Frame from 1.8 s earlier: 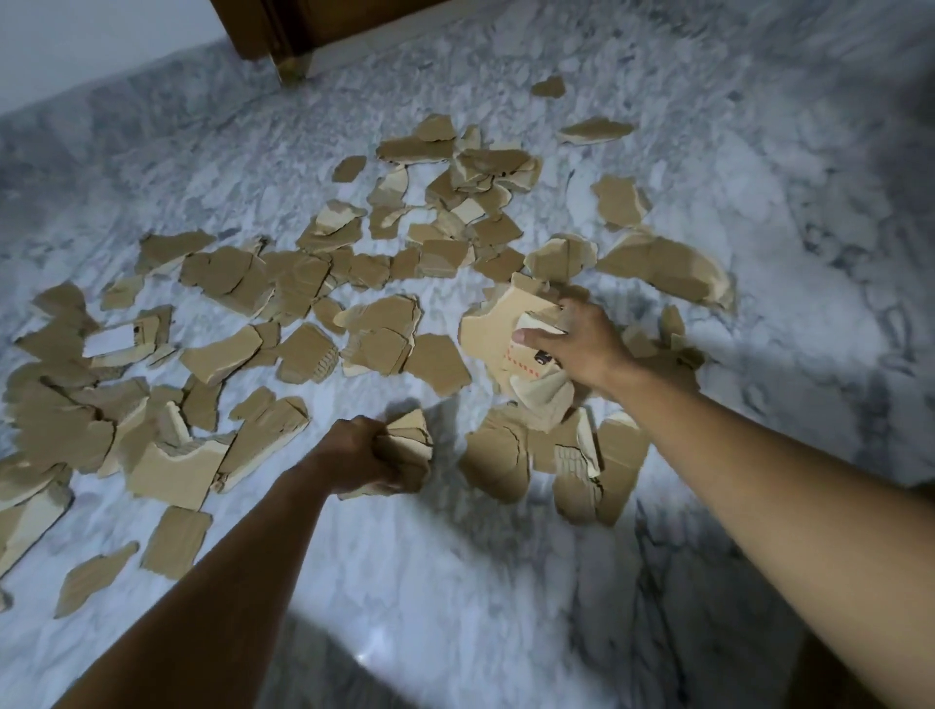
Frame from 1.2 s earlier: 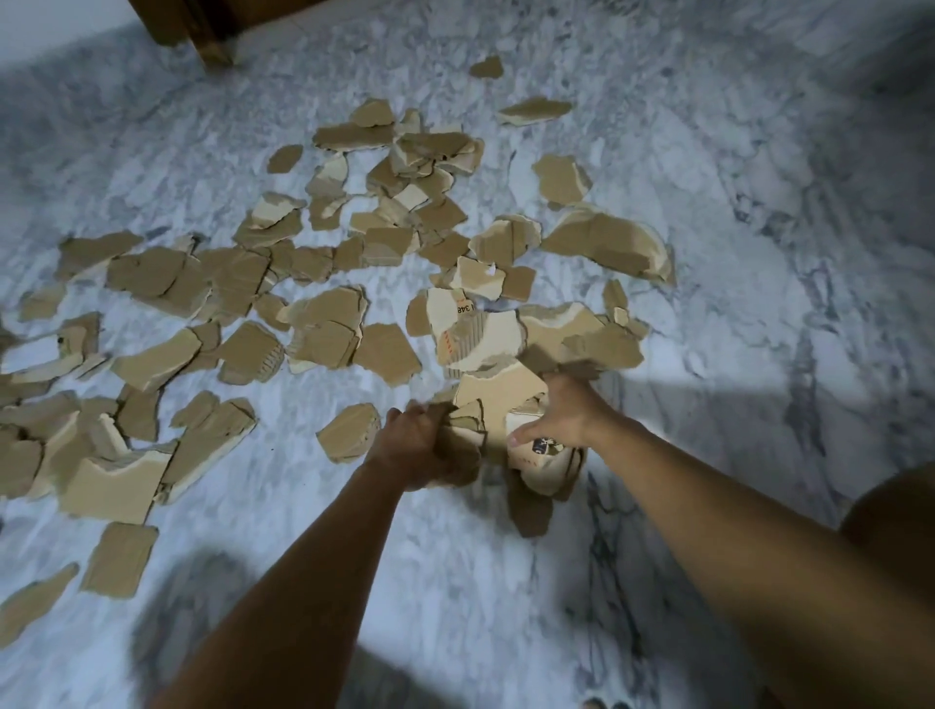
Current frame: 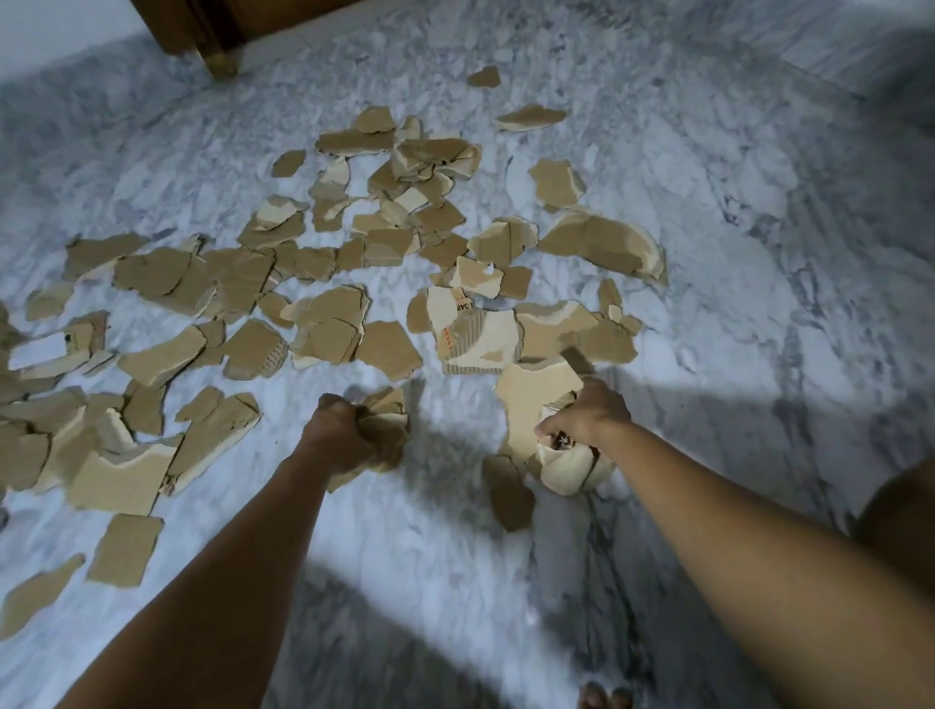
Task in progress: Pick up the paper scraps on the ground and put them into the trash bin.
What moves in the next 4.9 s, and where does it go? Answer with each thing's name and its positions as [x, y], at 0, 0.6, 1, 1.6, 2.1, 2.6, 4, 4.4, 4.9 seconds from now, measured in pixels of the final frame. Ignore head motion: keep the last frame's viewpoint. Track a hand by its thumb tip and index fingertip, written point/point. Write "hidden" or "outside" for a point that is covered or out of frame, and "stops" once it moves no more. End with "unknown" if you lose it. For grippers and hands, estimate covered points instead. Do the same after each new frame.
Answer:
stack of brown cardboard scraps: [378, 433] [475, 427] [440, 424] [393, 440] [437, 471] [533, 572] hidden outside hidden
bunch of printed cardboard scraps: [545, 418] [559, 359] [583, 351] [506, 441] [572, 407] [672, 529] hidden outside outside
left hand: [383, 446]/[357, 426] [475, 456]/[483, 422] [451, 445]/[443, 397] [407, 462]/[398, 421] [423, 507]/[429, 476] [525, 575]/[550, 526] unknown
right hand: [533, 433]/[571, 402] [551, 362]/[594, 347] [563, 357]/[586, 340] [502, 458]/[536, 397] [553, 415]/[606, 372] [658, 533]/[725, 499] unknown

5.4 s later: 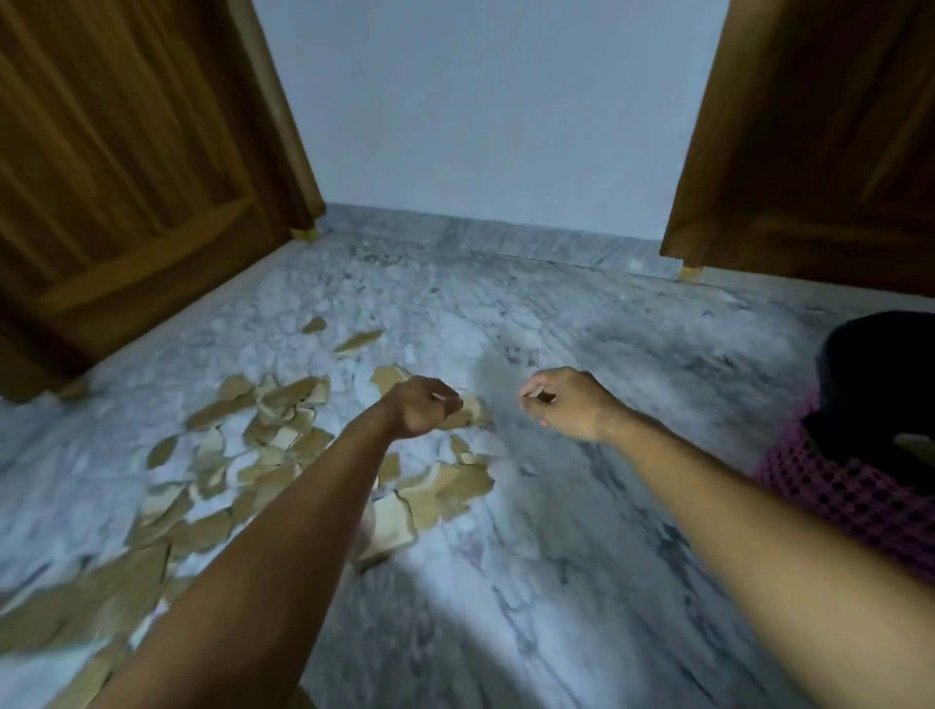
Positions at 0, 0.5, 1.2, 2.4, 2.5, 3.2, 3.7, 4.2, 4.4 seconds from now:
bunch of corrugated cardboard scraps: [384, 526] [384, 526] [381, 513] [308, 586] [313, 584] [325, 546] [356, 547] stops
bunch of folded cardboard scraps: [443, 491] [443, 491] [436, 491] [427, 481] [439, 463] [449, 490] [439, 501] [425, 501] [424, 487]
left hand: [462, 398]/[459, 397] [358, 493]/[354, 479] [394, 525]/[371, 478] [322, 586]/[305, 562] [325, 584]/[305, 556] [329, 549]/[311, 522] [370, 546]/[350, 507] [369, 543]/[350, 517] [368, 543]/[352, 503]
right hand: [520, 401]/[518, 403] [431, 486]/[429, 468] [454, 503]/[453, 486] [424, 496]/[434, 474] [430, 483]/[443, 459] [450, 509]/[448, 488] [452, 516]/[441, 487] [437, 505]/[421, 479] [431, 497]/[415, 458]

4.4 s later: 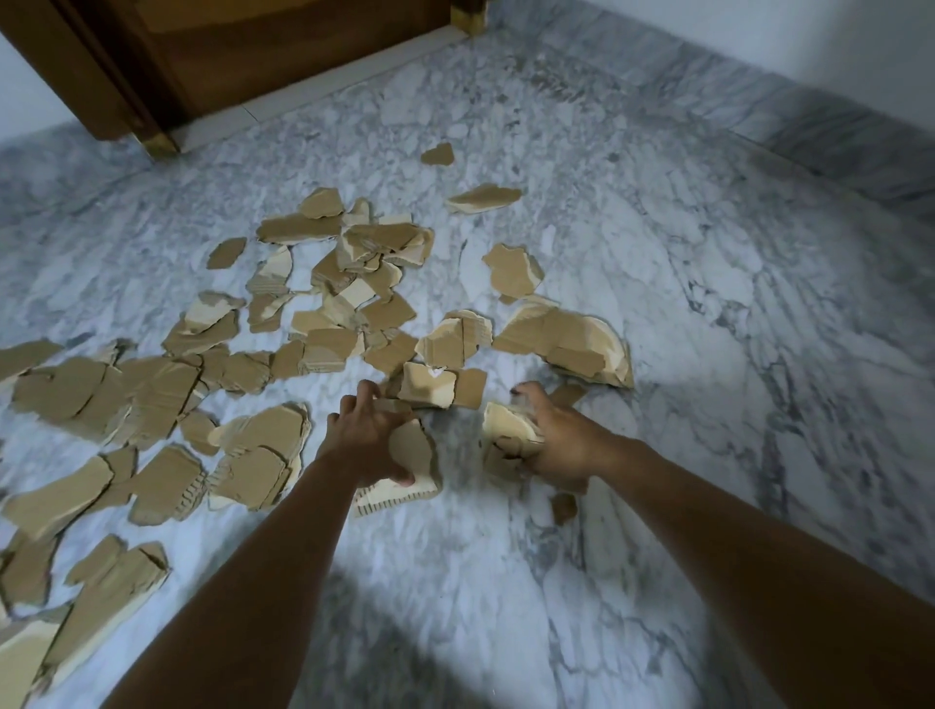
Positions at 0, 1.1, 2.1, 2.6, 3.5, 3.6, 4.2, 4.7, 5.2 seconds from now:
bunch of corrugated cardboard scraps: [400, 468] [375, 467] [398, 490] [428, 496] [482, 476] [482, 470] [472, 355] [520, 344] [514, 350]
bunch of folded cardboard scraps: [511, 440] [499, 441] [537, 477] [546, 523] [552, 432] [560, 425] [560, 349] [609, 344] [572, 361]
left hand: [416, 484]/[414, 420] [392, 465]/[369, 428] [416, 494]/[398, 441] [444, 500]/[441, 461] [500, 476]/[490, 427] [503, 469]/[491, 417] [488, 352]/[477, 316] [532, 352]/[547, 306] [526, 349]/[532, 310]
right hand: [519, 467]/[515, 399] [503, 473]/[520, 423] [558, 502]/[559, 471] [574, 518]/[565, 496] [570, 420]/[567, 411] [574, 428]/[573, 422] [584, 378]/[583, 356] [626, 375]/[635, 354] [578, 376]/[579, 340]

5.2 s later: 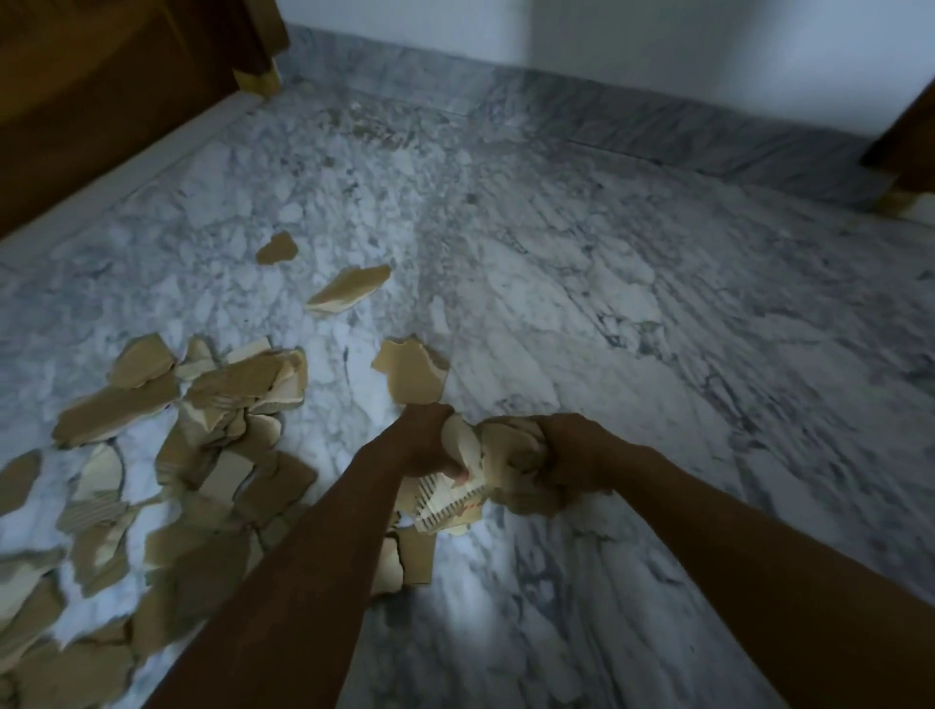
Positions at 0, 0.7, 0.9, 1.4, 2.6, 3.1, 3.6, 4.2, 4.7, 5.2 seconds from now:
bunch of corrugated cardboard scraps: [450, 477] [410, 401] [408, 403] [403, 368] [368, 472] [350, 418] [852, 222] outside outside hidden
bunch of folded cardboard scraps: [519, 462] [540, 453] [539, 454] [543, 466] [435, 439] [491, 407] outside hidden outside hidden
left hand: [465, 476]/[452, 417] [430, 406]/[409, 347] [432, 409]/[412, 348] [425, 358]/[398, 338] [379, 467]/[364, 419] [373, 398]/[357, 384] outside unknown
right hand: [532, 481]/[516, 431] [564, 459]/[562, 435] [567, 456]/[565, 434] [572, 477]/[566, 457] [451, 446]/[451, 425] [500, 434]/[511, 428] outside unknown

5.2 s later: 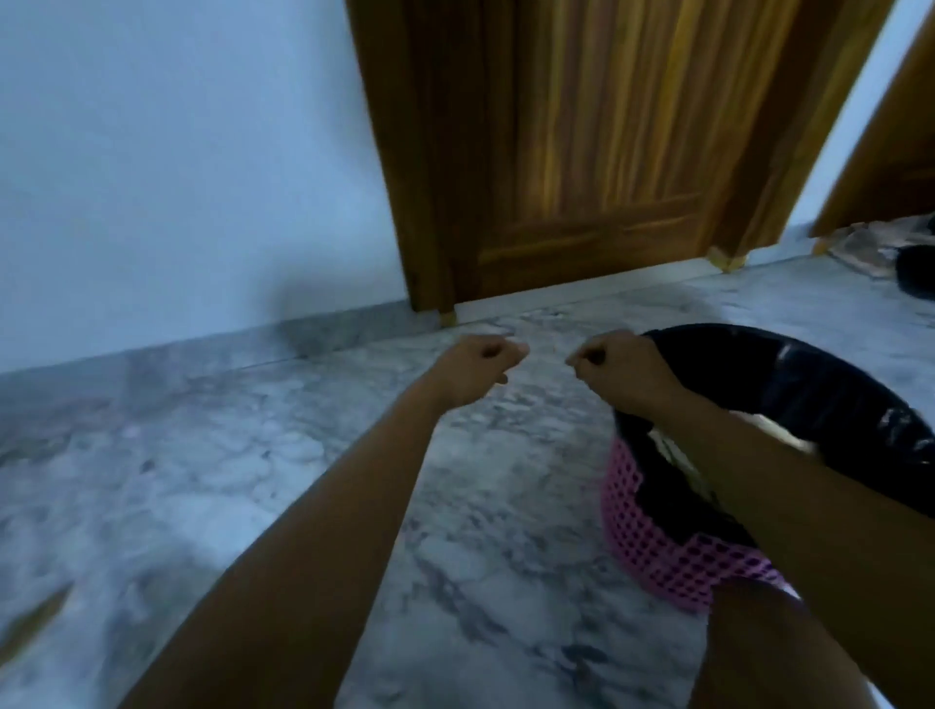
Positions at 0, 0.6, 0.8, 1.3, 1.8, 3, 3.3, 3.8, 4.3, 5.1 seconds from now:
left hand: [525, 346]/[521, 359] outside outside outside outside outside outside outside outside outside
right hand: [571, 358]/[573, 371] outside outside outside outside outside outside outside outside outside

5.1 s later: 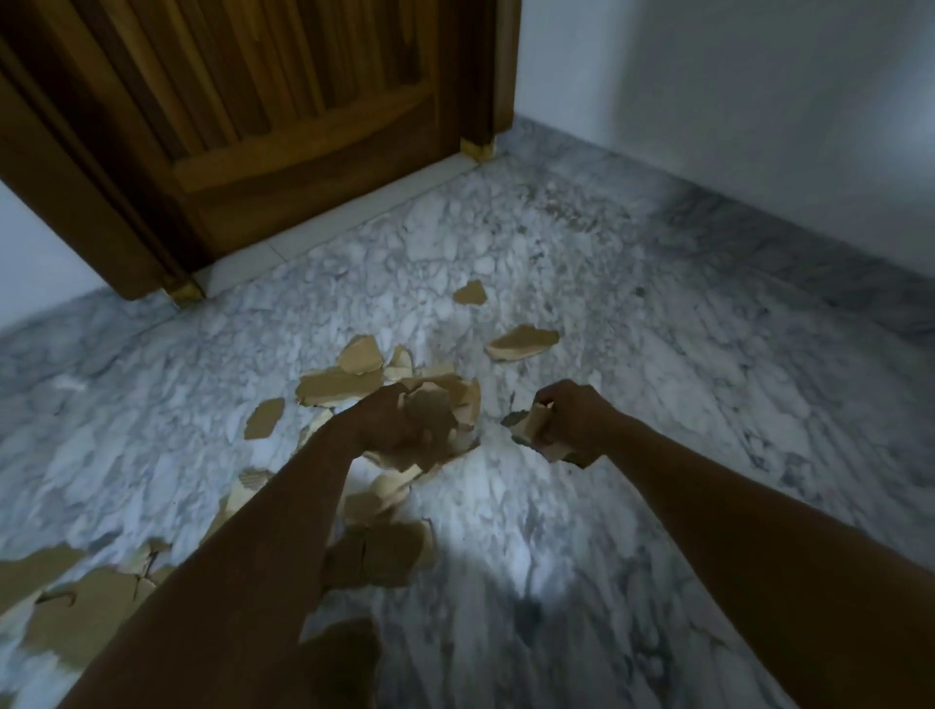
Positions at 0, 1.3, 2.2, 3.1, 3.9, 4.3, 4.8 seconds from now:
handful of crumpled brown cardboard scraps: [434, 417] [476, 301] [487, 306] [372, 332] [409, 379] [398, 357] [390, 339]
handful of pale cardboard scraps: [538, 430] [510, 339] [510, 345] [389, 358] [442, 396] [459, 381] [481, 369]
left hand: [427, 440]/[425, 415] [480, 310]/[461, 296] [483, 309]/[472, 299] [376, 346]/[365, 329] [400, 387]/[407, 371] [405, 371]/[386, 351] [387, 358]/[387, 332]
right hand: [536, 436]/[534, 424] [522, 343]/[517, 316] [525, 341]/[529, 322] [398, 362]/[401, 337] [449, 400]/[441, 382] [463, 388]/[452, 366] [484, 375]/[480, 361]

